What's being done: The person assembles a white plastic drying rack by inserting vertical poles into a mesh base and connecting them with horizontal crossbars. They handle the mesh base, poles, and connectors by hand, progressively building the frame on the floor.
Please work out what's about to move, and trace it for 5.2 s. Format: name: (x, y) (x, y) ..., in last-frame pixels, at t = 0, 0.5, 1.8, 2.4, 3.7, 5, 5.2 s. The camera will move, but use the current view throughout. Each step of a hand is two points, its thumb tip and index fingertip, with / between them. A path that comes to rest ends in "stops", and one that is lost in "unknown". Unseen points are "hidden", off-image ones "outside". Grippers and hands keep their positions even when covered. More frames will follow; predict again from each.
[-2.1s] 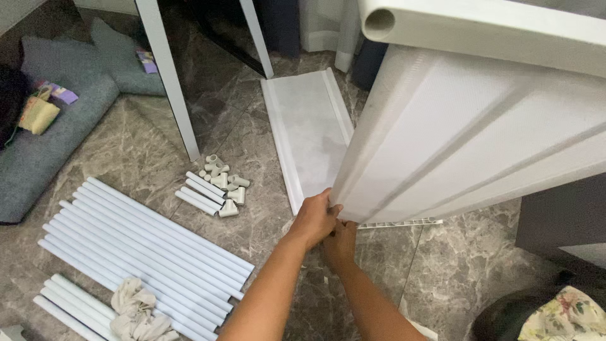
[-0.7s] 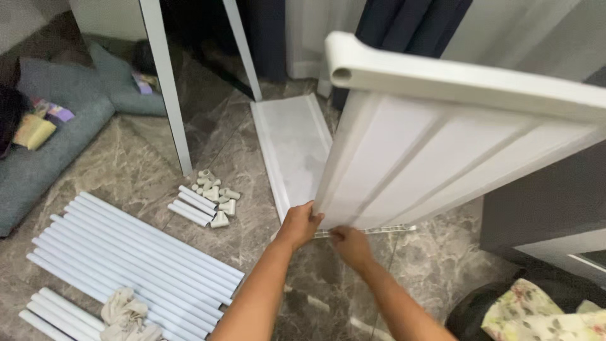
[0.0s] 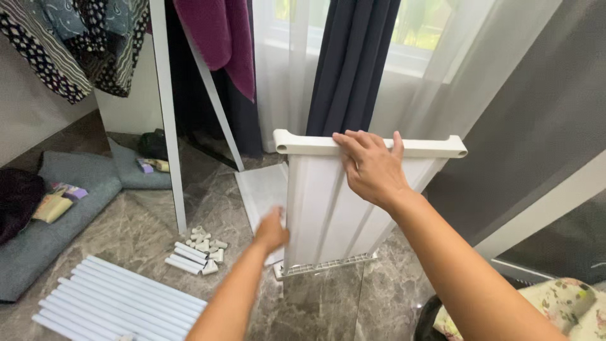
white fabric rack shelf: (346, 204) (345, 203) (361, 206) (367, 204) (357, 209) (342, 208) (339, 209)
left hand: (286, 228)/(283, 206) (321, 156)/(318, 128) (345, 186)/(347, 146) (359, 186)/(357, 145) (326, 183)/(331, 142) (284, 180)/(293, 138) (286, 178)/(292, 136)
right hand: (346, 153)/(335, 133) (349, 148)/(336, 137) (413, 107)/(413, 82) (385, 154)/(385, 133) (377, 164)/(370, 136) (317, 167)/(311, 124) (317, 176)/(304, 141)

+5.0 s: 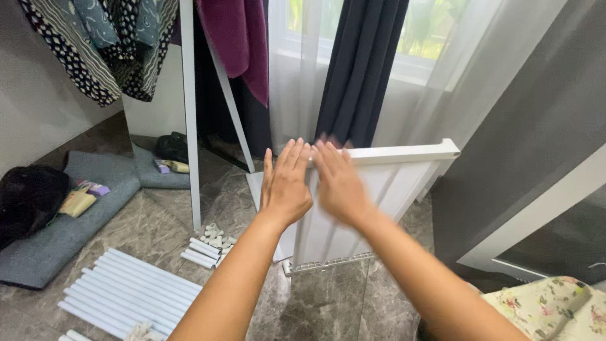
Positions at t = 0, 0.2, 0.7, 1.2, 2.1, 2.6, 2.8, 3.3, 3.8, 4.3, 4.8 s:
white fabric rack shelf: (350, 210) (347, 211) (344, 212) (330, 196) (320, 242) (325, 250) (327, 251) (329, 251) (330, 250) stops
left hand: (297, 185)/(306, 147) (299, 183)/(305, 146) (313, 177)/(314, 154) (290, 155)/(282, 148) (251, 252)/(251, 257) (251, 272)/(246, 273) (256, 275)/(246, 274) (298, 274)/(288, 256) (296, 272)/(286, 254) (279, 264)/(265, 251) (282, 272)/(264, 255)
right hand: (328, 174)/(323, 135) (327, 182)/(316, 150) (346, 179)/(335, 146) (393, 191)/(386, 183) (344, 264)/(342, 255) (382, 271)/(383, 266) (386, 274)/(390, 270) (394, 284)/(398, 281) (398, 284)/(402, 280) (404, 284)/(413, 273) (402, 288)/(412, 272)

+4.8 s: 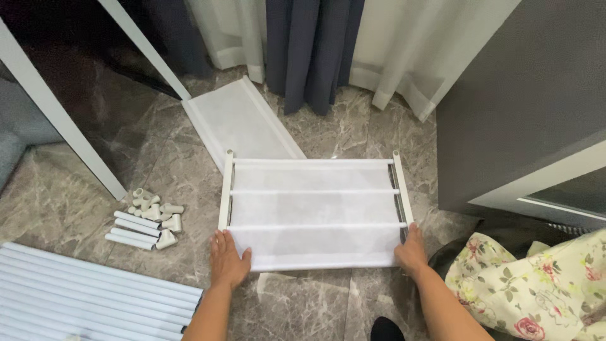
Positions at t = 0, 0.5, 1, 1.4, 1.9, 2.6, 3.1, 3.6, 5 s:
white fabric rack shelf: (314, 214) (333, 211) stops
left hand: (249, 249)/(223, 230) (257, 251)/(243, 228) (234, 227)/(234, 199) (27, 319)/(6, 261) outside outside outside outside outside
right hand: (402, 244)/(415, 222) (340, 244)/(335, 216) (238, 232)/(230, 218) (33, 319)/outside outside outside outside/(102, 338) outside outside

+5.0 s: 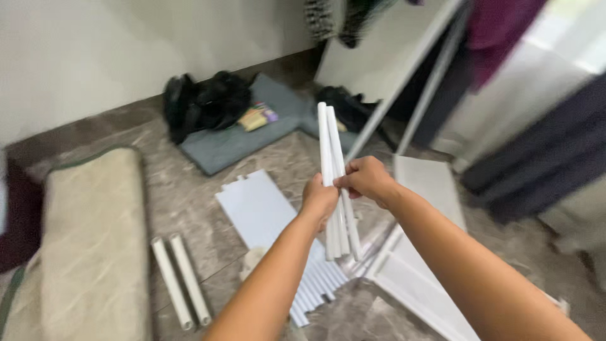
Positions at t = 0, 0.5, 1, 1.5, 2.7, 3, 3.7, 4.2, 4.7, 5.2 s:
white pole: (345, 185) (407, 226) (408, 225) (408, 222) (415, 219) (416, 216) (415, 215) (429, 215) (419, 228) (416, 229)
white pole: (328, 180) (386, 218) (364, 231) (372, 236) (377, 226) (371, 224) stops
white pole: (338, 182) (401, 223) (375, 230) (380, 232) (383, 225) stops
white pole: (332, 180) (395, 220) (370, 230) (378, 231) (384, 224) (378, 224) stops
left hand: (336, 189)/(336, 180) (391, 228)/(390, 221) (365, 244)/(365, 237) (368, 250)/(365, 238) (366, 242)/(362, 236) (364, 240)/(361, 234) (366, 232)/(367, 233) (364, 217)/(367, 226) (362, 279)/(364, 270) (366, 279)/(365, 271)
right hand: (336, 183)/(340, 182) (392, 223)/(394, 224) (399, 227)/(401, 234) (399, 226)/(401, 231) (404, 224)/(405, 229) (405, 222)/(405, 227) (405, 224)/(404, 229) (415, 226)/(415, 231) (403, 242)/(405, 240) (398, 246)/(400, 242)

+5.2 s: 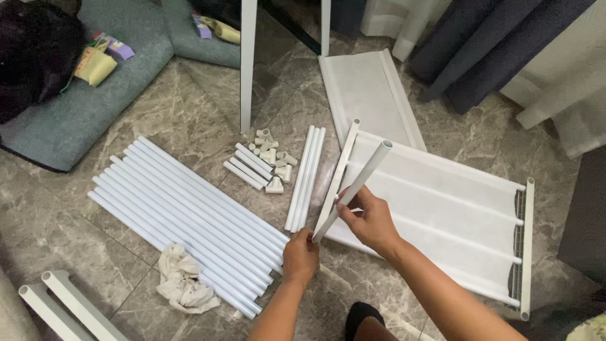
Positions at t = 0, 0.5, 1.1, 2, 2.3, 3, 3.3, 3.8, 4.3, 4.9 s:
white pole: (351, 192) (338, 213) (331, 223) (331, 225) (326, 230) stops
white pole: (299, 178) (299, 178) (299, 178) (303, 176) (317, 158) (414, 82) (405, 83) (389, 79) (380, 80) (374, 88)
left hand: (315, 244)/(312, 236) (318, 244)/(313, 237) (308, 241)/(310, 235) (298, 208)/(290, 204) (305, 195)/(306, 192) (331, 185)/(342, 174) (330, 188)/(343, 177) (328, 188)/(344, 181) (326, 186)/(343, 180) (321, 186)/(338, 180)
right hand: (339, 206)/(341, 199) (327, 229)/(327, 221) (323, 235)/(326, 227) (340, 208)/(329, 201) (326, 174)/(327, 172) (385, 100)/(392, 95) (380, 103)/(384, 99) (371, 105)/(375, 96) (366, 107)/(369, 100) (364, 115)/(364, 108)

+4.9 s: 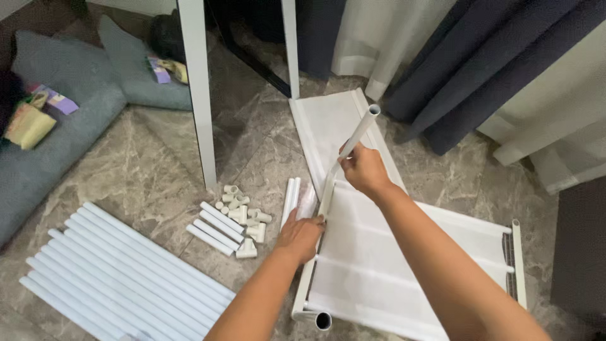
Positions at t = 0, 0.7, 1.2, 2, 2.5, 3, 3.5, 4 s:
white pole: (353, 141) (353, 147) (355, 147) (346, 153) stops
white pole: (295, 196) (295, 196) (292, 243) (270, 192) outside outside outside outside
white pole: (288, 199) (288, 199) (285, 243) (258, 194) (535, 182) outside (573, 272) (544, 246)
left hand: (306, 243)/(323, 233) (308, 240)/(311, 227) (291, 250)/(276, 235) (268, 201)/(266, 195) (497, 270)/(490, 236) outside (567, 294)/(561, 281) (540, 270)/(535, 259)
right hand: (345, 165)/(345, 157) (336, 163)/(343, 161) (340, 162)/(347, 159) (356, 168)/(364, 156) outside/(545, 198) outside outside (603, 246)/(602, 243)

